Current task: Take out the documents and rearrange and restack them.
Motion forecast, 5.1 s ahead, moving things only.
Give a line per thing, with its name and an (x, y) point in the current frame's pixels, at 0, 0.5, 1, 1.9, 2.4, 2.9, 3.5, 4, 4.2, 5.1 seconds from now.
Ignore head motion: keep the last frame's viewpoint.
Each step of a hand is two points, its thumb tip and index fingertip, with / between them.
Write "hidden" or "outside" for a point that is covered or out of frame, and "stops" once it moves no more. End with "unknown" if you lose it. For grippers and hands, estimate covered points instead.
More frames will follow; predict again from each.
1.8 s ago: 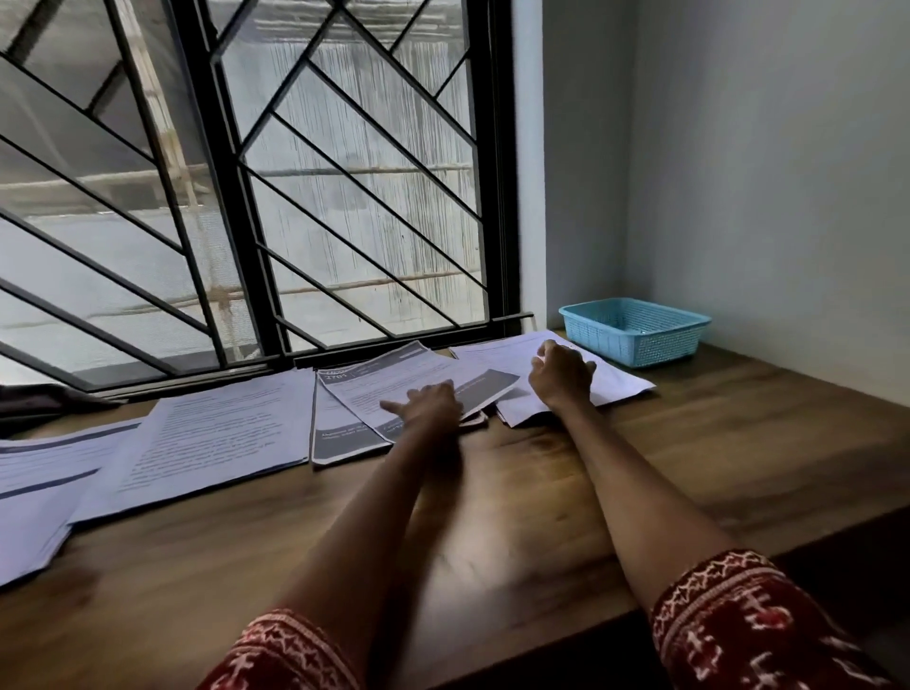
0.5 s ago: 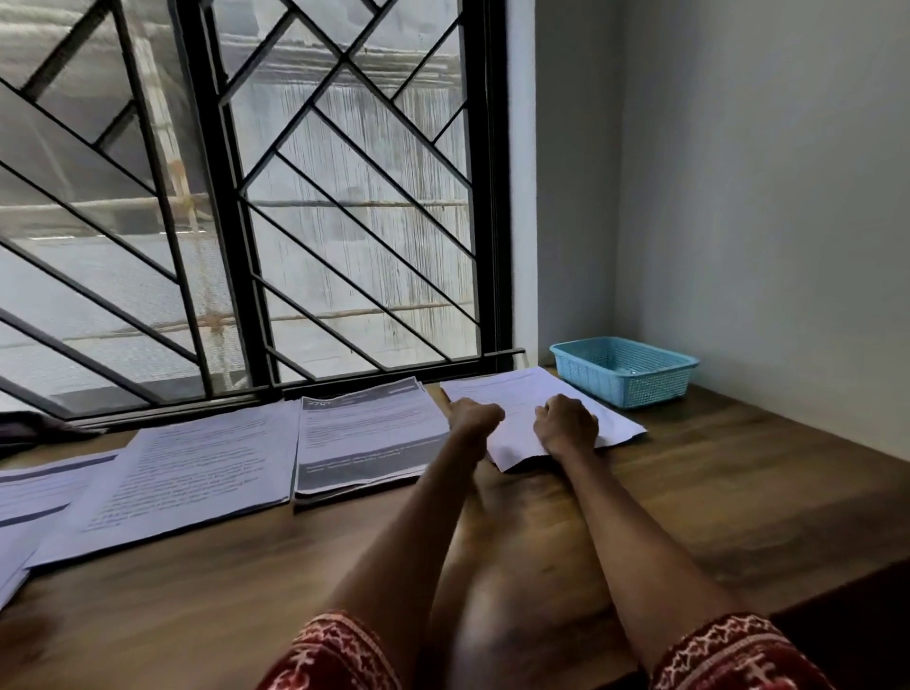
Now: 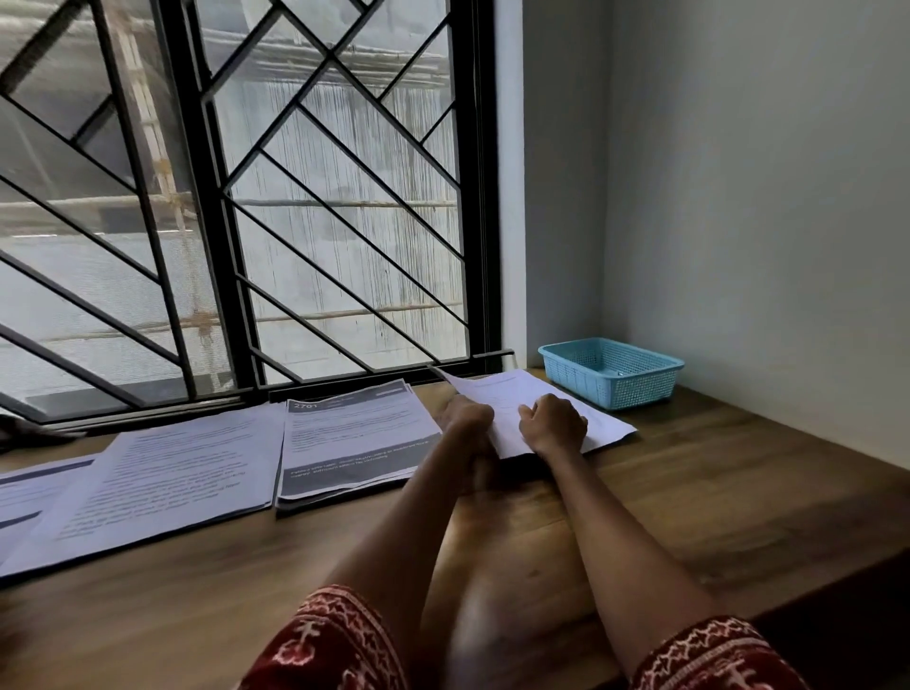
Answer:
stack of printed white papers: (529, 408) (463, 370) (254, 336) (212, 425) (213, 476) (243, 516) (233, 562) (196, 575) (202, 569) (165, 596)
printed white sheet: hidden hidden hidden hidden hidden hidden hidden (389, 531) (486, 544) (456, 578)
left hand: (484, 416)/(483, 414) (398, 388)/(409, 381) (119, 398)/(124, 385) (61, 420)/(69, 420) (101, 483)/(112, 466) (152, 497)/(145, 472) (115, 485)/(126, 483) (67, 502)/(81, 495) (52, 510)/(66, 505) outside/(5, 517)
right hand: (525, 401)/(540, 408) (513, 377)/(561, 387) (358, 367)/(356, 340) (305, 421)/(321, 392) (294, 468)/(291, 437) (308, 421)/(327, 409) (291, 453)/(294, 448) (433, 415)/(437, 421) (476, 444)/(469, 445) (238, 499)/(236, 480)

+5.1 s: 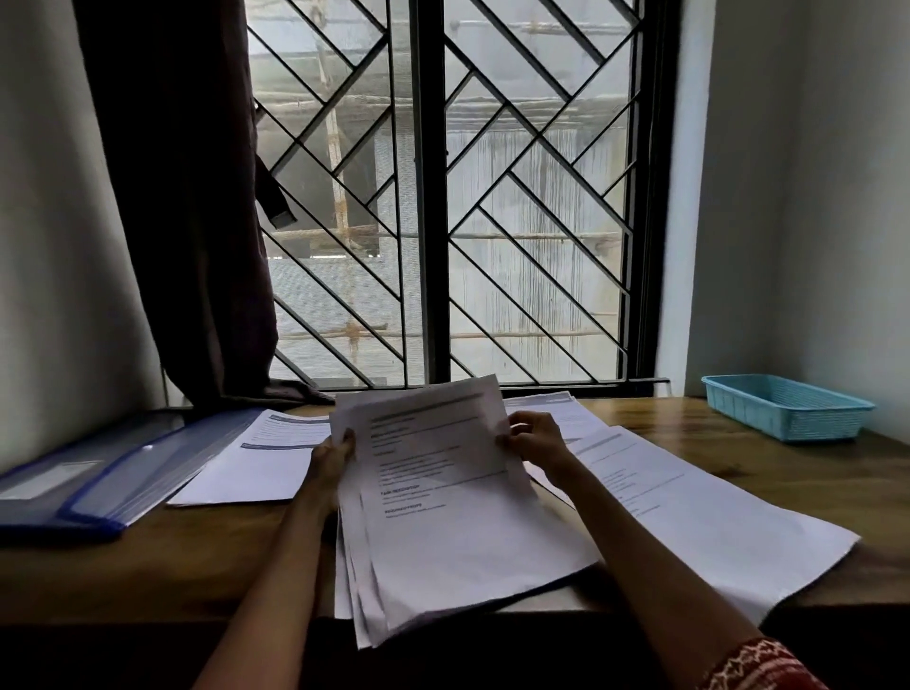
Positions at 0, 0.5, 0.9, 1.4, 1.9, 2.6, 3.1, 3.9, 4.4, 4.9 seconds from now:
stack of printed white papers: (448, 501) (300, 505) (265, 474) (315, 521) (333, 520) (277, 537) (240, 493) (322, 543) (330, 555) (306, 554)
printed white sheet: hidden (479, 511) (469, 533) (450, 621) (450, 621) (450, 621) (450, 621) (450, 621) (450, 621) hidden
printed white sheet: hidden hidden hidden hidden hidden (445, 503) (472, 533) (480, 561) (480, 561) hidden
left hand: (352, 429)/(357, 435) (205, 431)/(215, 428) (150, 394)/(170, 402) (218, 429)/(231, 429) (249, 439)/(258, 433) (210, 448)/(222, 446) (110, 410)/(133, 416) (233, 463)/(241, 450) (231, 461)/(237, 473) (223, 479)/(234, 471)
right hand: (495, 447)/(495, 434) (515, 448)/(514, 437) (499, 460)/(494, 435) (430, 424)/(439, 450) (388, 457)/(400, 448) (486, 439)/(487, 442) (483, 468)/(491, 444) (383, 460)/(391, 443) (392, 474)/(396, 466) (516, 429)/(516, 424)

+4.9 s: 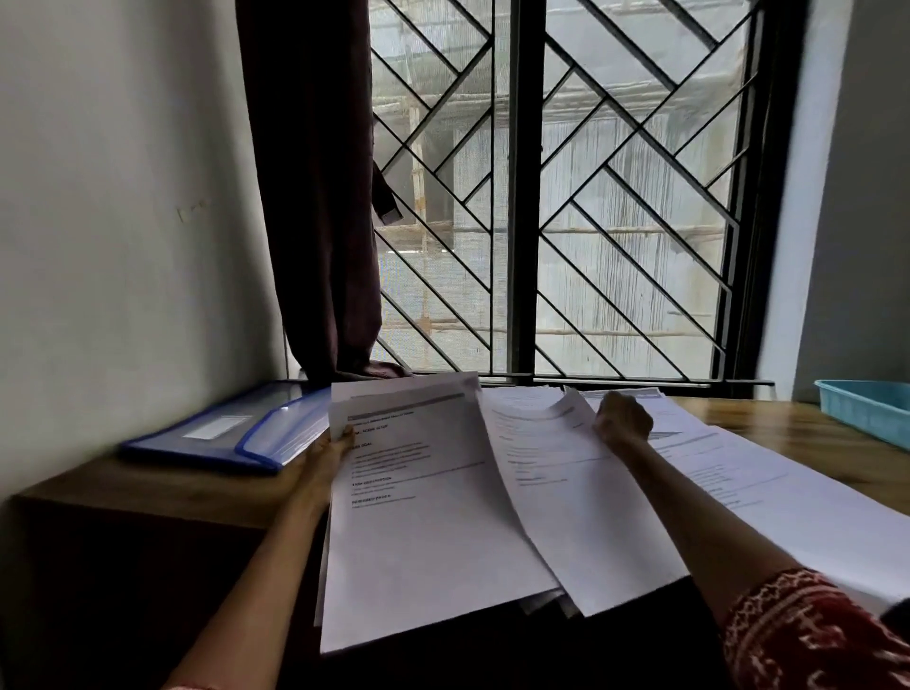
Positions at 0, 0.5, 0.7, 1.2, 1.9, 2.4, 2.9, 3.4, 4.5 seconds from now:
stack of printed white papers: (419, 505) (423, 510) (421, 508) (424, 511) (457, 507) (467, 514) (465, 523) (463, 536) (460, 501)
printed white sheet: (576, 498) (589, 503) (589, 504) (640, 506) stops
left hand: (356, 434)/(362, 430) (353, 430)/(359, 428) (353, 429)/(356, 429) (351, 423)/(353, 429) (347, 432)/(324, 406) (352, 436)/(348, 431) (348, 428)/(341, 430) (337, 425)/(332, 430) (228, 256)/(220, 259)
right hand: (610, 415)/(608, 411) (601, 433)/(603, 422) (599, 434)/(602, 421) (470, 438)/(480, 431) (509, 446)/(507, 433) (511, 449)/(509, 438) (500, 453)/(500, 442) (499, 465)/(496, 450) (529, 454)/(534, 411)

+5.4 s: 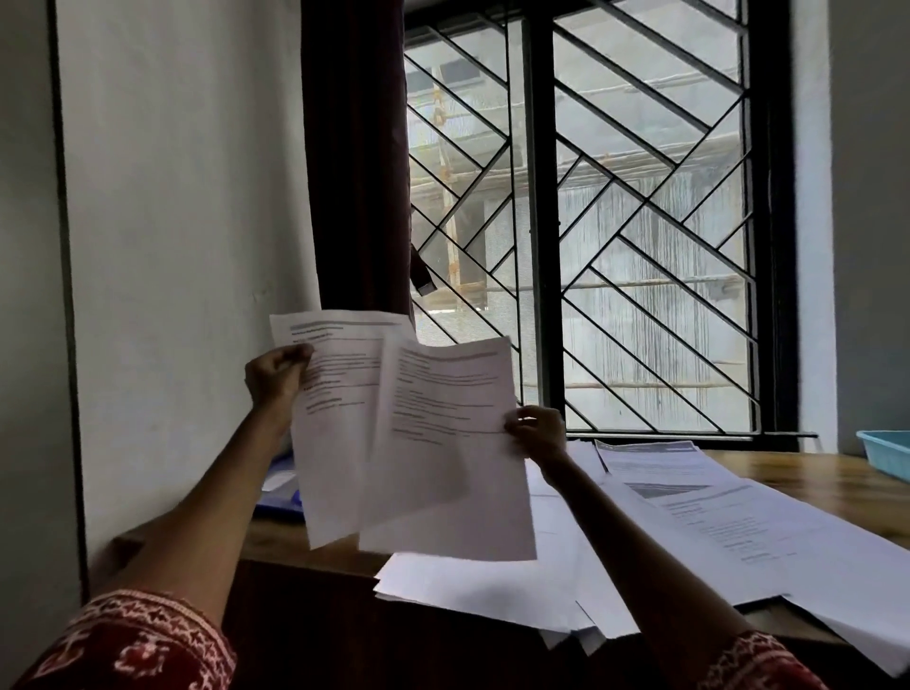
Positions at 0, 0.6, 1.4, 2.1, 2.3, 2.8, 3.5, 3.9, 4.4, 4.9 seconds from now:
stack of printed white papers: (498, 583) (498, 583) (498, 583) (498, 583) (498, 583) (519, 556) (526, 557) (527, 558) (526, 559) (523, 573)
printed white sheet: (449, 448) (505, 431) (516, 555) (512, 557) (515, 556) hidden hidden hidden hidden hidden
printed white sheet: (338, 413) (392, 424) (395, 517) (355, 536) stops
left hand: (312, 351)/(304, 350) (333, 351)/(328, 345) (347, 471)/(355, 457) (361, 479)/(359, 466) (443, 473)/(450, 464) (506, 501)/(518, 490) (525, 500)/(524, 504) (519, 498)/(524, 504) (513, 494)/(528, 465) (509, 496)/(512, 496)
right hand: (504, 429)/(501, 424) (542, 423)/(536, 416) (543, 452)/(538, 460) (562, 497)/(575, 482) (569, 482)/(574, 484) (571, 449)/(570, 476) (574, 499)/(573, 483) (569, 496)/(572, 481) (560, 478)/(554, 470) (553, 498)/(565, 473)

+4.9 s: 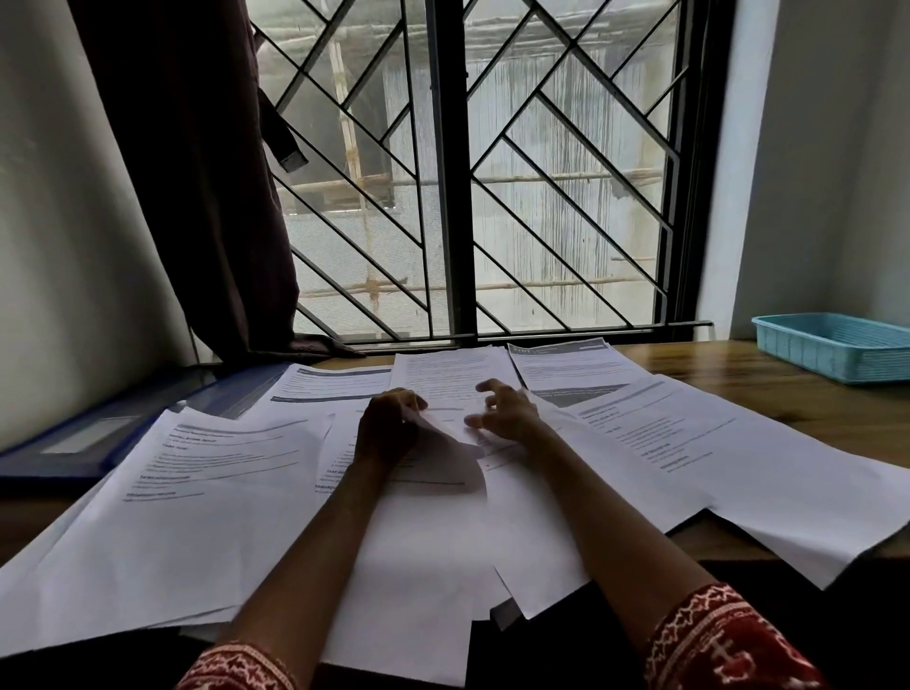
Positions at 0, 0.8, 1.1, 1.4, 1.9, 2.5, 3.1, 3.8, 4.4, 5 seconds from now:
stack of printed white papers: (419, 543) (415, 548) (418, 546) (410, 533) (445, 513) (423, 567) stops
printed white sheet: (182, 519) (182, 519) (182, 519) (182, 519) (182, 519) (179, 520) (219, 505) (175, 287) (353, 462) (301, 478)
printed white sheet: hidden hidden (444, 404) (438, 383) (522, 281) (506, 261) (384, 406) (368, 406) (414, 510) (414, 510)
left hand: (411, 423)/(415, 422) (404, 415)/(412, 417) (401, 413)/(412, 417) (390, 399)/(402, 401) (465, 425)/(437, 370) (330, 402)/(324, 388) (176, 490)/(75, 461) (127, 332)/(116, 320) (282, 423)/(264, 421) (347, 404)/(345, 382)
right hand: (463, 417)/(477, 388) (454, 419)/(481, 383) (451, 432)/(468, 394) (454, 413)/(476, 371) (611, 221)/(589, 243) (593, 228)/(579, 219) (506, 302)/(487, 290) (499, 320)/(486, 309) (473, 373)/(461, 374) (512, 390)/(512, 389)

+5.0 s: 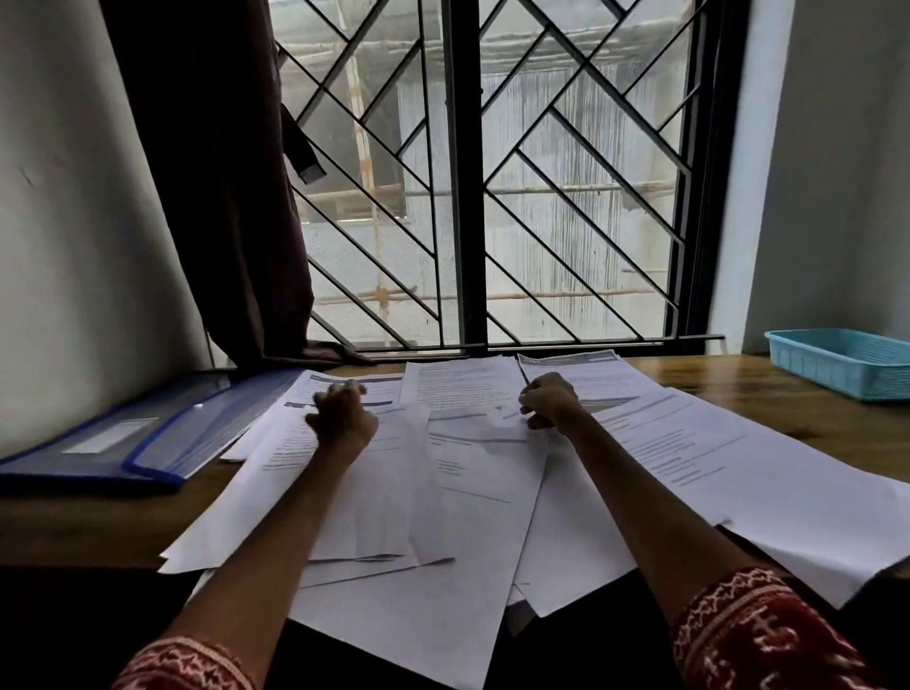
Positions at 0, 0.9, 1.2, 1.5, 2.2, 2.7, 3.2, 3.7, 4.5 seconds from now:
stack of printed white papers: (448, 569) (448, 569) (448, 569) (448, 569) (448, 569) (448, 569) (448, 569) (434, 564) (408, 529)
printed white sheet: (313, 484) (300, 485) (296, 487) (296, 487) (289, 493) (284, 483) (354, 481) (353, 481) hidden
printed white sheet: hidden (459, 387) (481, 325) (530, 262) (561, 388) (465, 471) (466, 515) (466, 515) hidden
left hand: (360, 411)/(358, 389) (435, 404)/(428, 395) (433, 421)/(427, 405) (435, 431)/(431, 425) (423, 433)/(400, 390) (398, 404)/(379, 412) (347, 419)/(314, 412) (327, 450)/(272, 431) (349, 438)/(328, 439)
right hand: (523, 401)/(523, 400) (491, 385)/(490, 379) (563, 296)/(553, 283) (630, 248)/(628, 234) (633, 284)/(624, 280) (535, 366)/(528, 363) (537, 409)/(540, 411) (551, 428)/(553, 431) (463, 433)/(474, 410)

